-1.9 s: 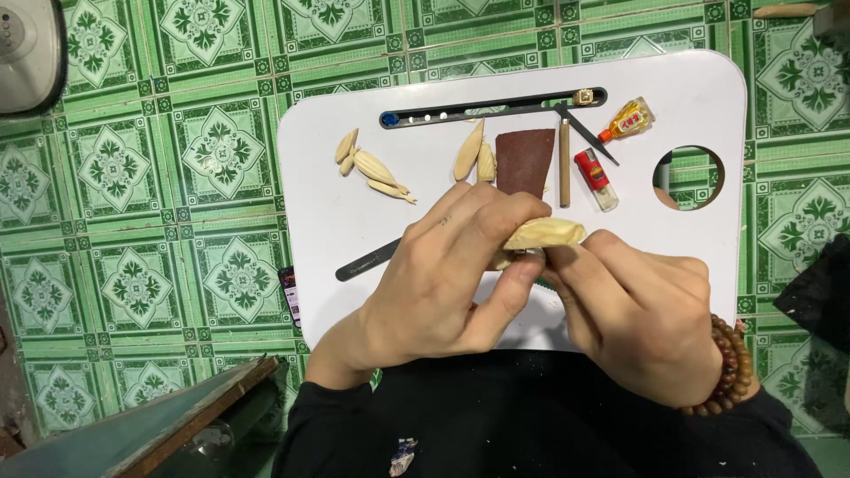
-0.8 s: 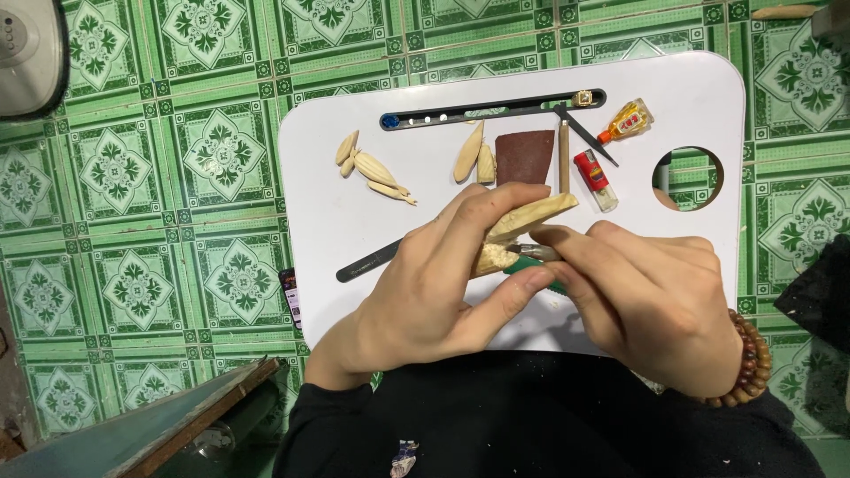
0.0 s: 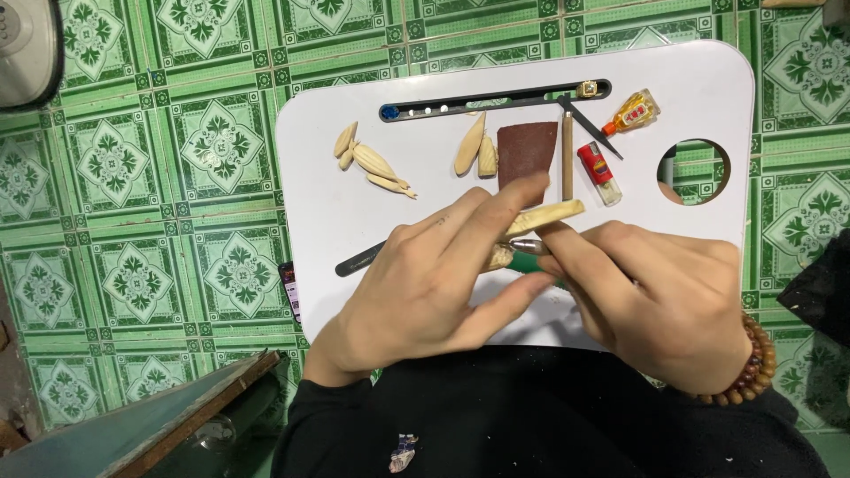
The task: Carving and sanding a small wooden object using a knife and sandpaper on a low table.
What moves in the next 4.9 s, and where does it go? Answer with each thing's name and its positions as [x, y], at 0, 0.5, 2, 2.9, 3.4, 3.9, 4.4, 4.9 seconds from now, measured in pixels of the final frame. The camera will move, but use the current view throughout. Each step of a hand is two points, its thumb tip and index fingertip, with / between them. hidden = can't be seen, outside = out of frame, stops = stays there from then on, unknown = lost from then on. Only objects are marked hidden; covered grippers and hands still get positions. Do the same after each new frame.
large pale wooden carving: [521, 230] [520, 221] [527, 237] [524, 248] [519, 249] [520, 246] [514, 248] [512, 241]
thin black craft knife: [534, 247] [575, 261] [532, 250] [526, 259] [523, 260] stops
left hand: [547, 278]/[536, 180] [518, 269]/[518, 188] [544, 267]/[531, 200] [547, 268]/[534, 218] [546, 270]/[526, 222] [542, 272]/[526, 217] [541, 279]/[520, 214] [538, 272]/[511, 209]
right hand: [547, 277]/[552, 235] [546, 256]/[554, 228] [558, 282]/[546, 245] [562, 299]/[544, 268] [558, 296]/[541, 266] [555, 297]/[539, 267] [545, 290]/[538, 260] [545, 278]/[539, 255]

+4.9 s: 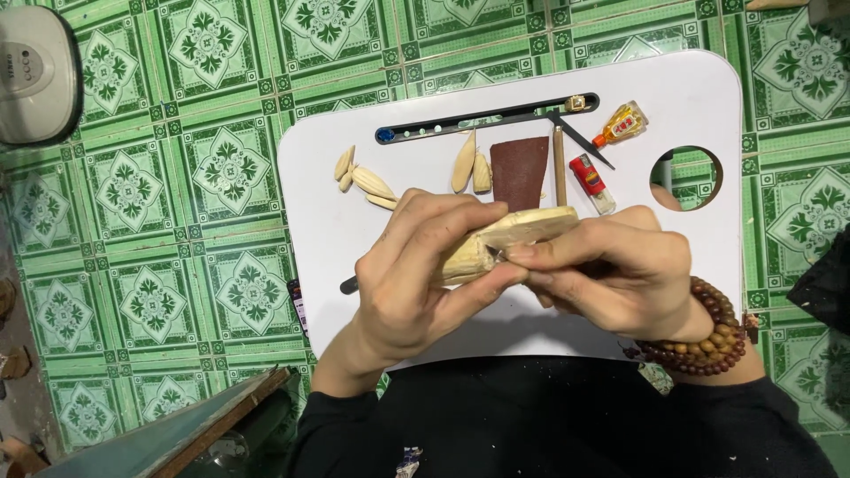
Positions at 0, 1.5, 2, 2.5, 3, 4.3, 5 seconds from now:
large pale wooden carving: [491, 239] [494, 241] [494, 249] [424, 218] [381, 203] [403, 225] [412, 215]
green-handled utility knife: [532, 282] [532, 282] [532, 282] [532, 282] [505, 277] [422, 288] [445, 254]
thin black craft knife: [502, 255] [509, 258] [563, 275] hidden hidden [482, 273] [482, 273]
left hand: [518, 267]/[488, 208] [523, 276]/[491, 211] [526, 293]/[483, 220] [407, 237]/[447, 197] [383, 257]/[383, 135] [433, 267]/[403, 188] [445, 243]/[427, 179]
right hand: [529, 275]/[522, 252] [529, 277]/[523, 258] [553, 303]/[566, 256] [519, 219]/[518, 210] [510, 253]/[508, 259] [499, 269]/[515, 182] [503, 248]/[514, 168]

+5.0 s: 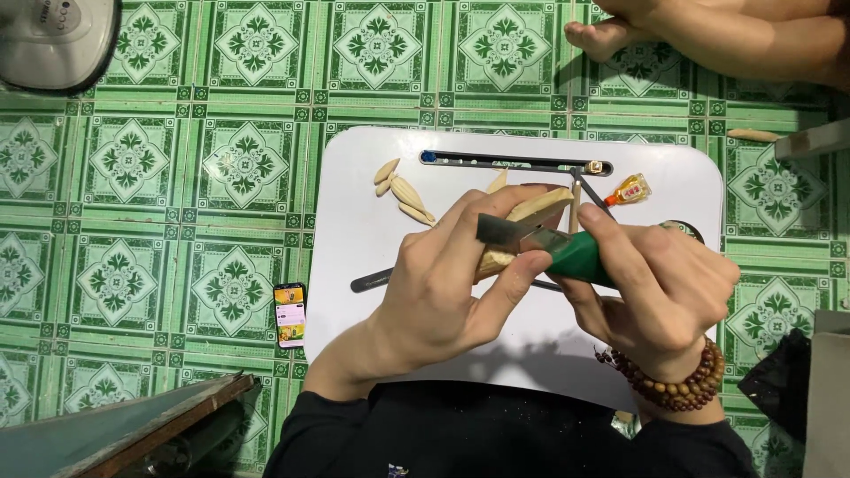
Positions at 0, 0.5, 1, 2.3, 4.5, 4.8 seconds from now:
large pale wooden carving: [515, 223] [490, 242] [503, 218] [501, 217] [513, 206] [478, 207]
green-handled utility knife: [571, 254] [583, 256] [572, 252] [564, 245] hidden [582, 236]
left hand: [540, 253]/[538, 195] [551, 263]/[509, 215] [531, 259]/[510, 194] [532, 248]/[506, 189] [503, 230]/[516, 180] [472, 217]/[502, 193]
right hand: [567, 272]/[589, 206] [577, 285]/[618, 214] [565, 268]/[584, 203] [561, 264]/[583, 198] [687, 223]/[672, 236] [587, 253]/[612, 205]

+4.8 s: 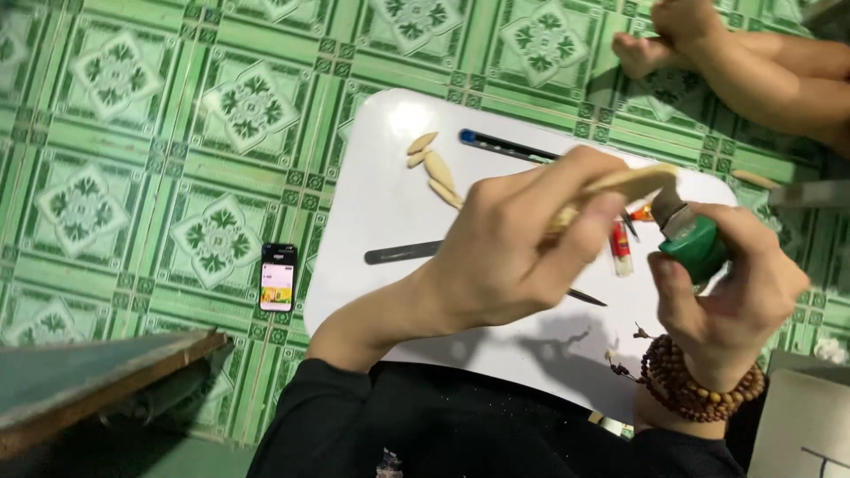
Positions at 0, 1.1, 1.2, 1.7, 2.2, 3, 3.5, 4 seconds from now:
large pale wooden carving: [611, 193] [611, 219] [613, 218] [620, 218] [633, 194] [612, 201] [618, 223] [623, 230]
green-handled utility knife: [691, 242] [690, 239] [690, 244] [681, 244] [684, 237] [738, 236] [730, 259] [700, 260]
left hand: [610, 203]/[638, 182] [671, 253]/[646, 178] [672, 258]/[651, 179] [659, 261]/[659, 185] [665, 247]/[670, 142] [658, 234]/[641, 163] [663, 276]/[655, 177] [673, 267]/[644, 198]
right hand: [673, 259]/[704, 214] [673, 254]/[728, 192] [670, 262]/[721, 194] [675, 261]/[711, 185] [663, 249]/[699, 183] [709, 252]/[770, 185] [704, 284]/[753, 195] [683, 275]/[730, 200]

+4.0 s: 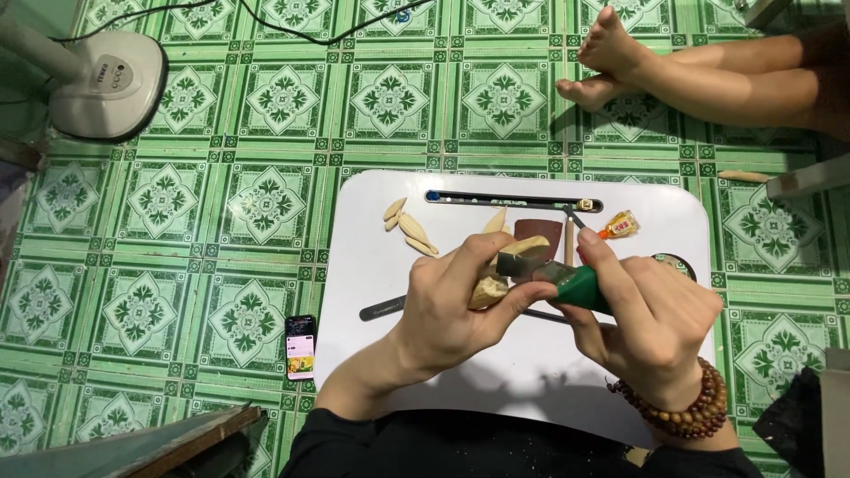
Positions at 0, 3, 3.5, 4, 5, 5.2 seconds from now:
large pale wooden carving: [502, 270] hidden [522, 234] [489, 248] [513, 265] [512, 270]
green-handled utility knife: [575, 284] hidden [570, 255] [588, 274] [576, 285] [591, 275]
left hand: [548, 294]/[512, 242] [254, 322]/[264, 323] [313, 254]/[318, 231] [509, 286]/[500, 193] [545, 308]/[544, 221] [538, 305]/[560, 229]

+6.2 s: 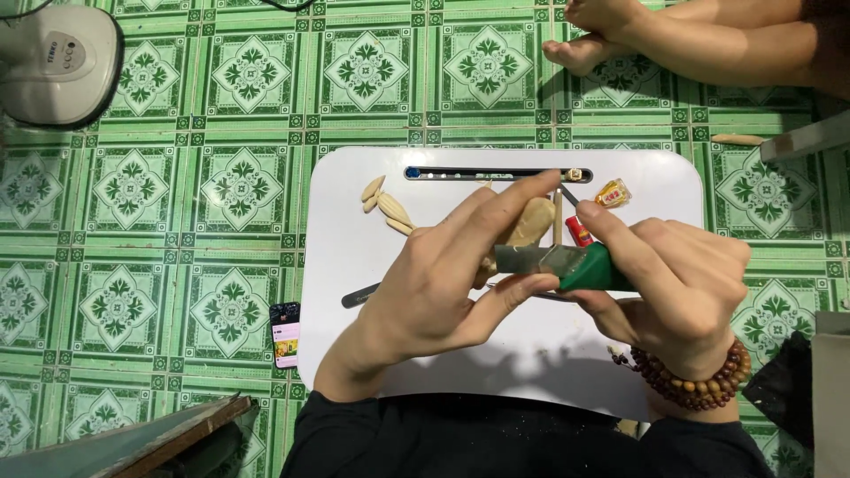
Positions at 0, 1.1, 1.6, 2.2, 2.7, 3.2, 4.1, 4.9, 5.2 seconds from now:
large pale wooden carving: [521, 236] [515, 222] [507, 218] [501, 225] [514, 226] [529, 244] [529, 251] [529, 251] [535, 255]
green-handled utility knife: [582, 266] [574, 259] [621, 246] [595, 258] [620, 255] [595, 275] [609, 274] [594, 268] [585, 277]
left hand: [555, 281]/[547, 183] [559, 281]/[531, 171] [522, 254]/[512, 168] [530, 269]/[519, 186] [535, 262]/[525, 186] [556, 293]/[550, 192] [567, 292]/[551, 214] [564, 286]/[546, 220] [561, 291]/[553, 226]
right hand: [574, 290]/[594, 206] [565, 283]/[578, 206] [607, 279]/[629, 190] [581, 275]/[605, 205] [602, 276]/[639, 193] [582, 300]/[607, 216] [596, 299]/[626, 211] [587, 286]/[577, 249] [571, 294]/[558, 257]

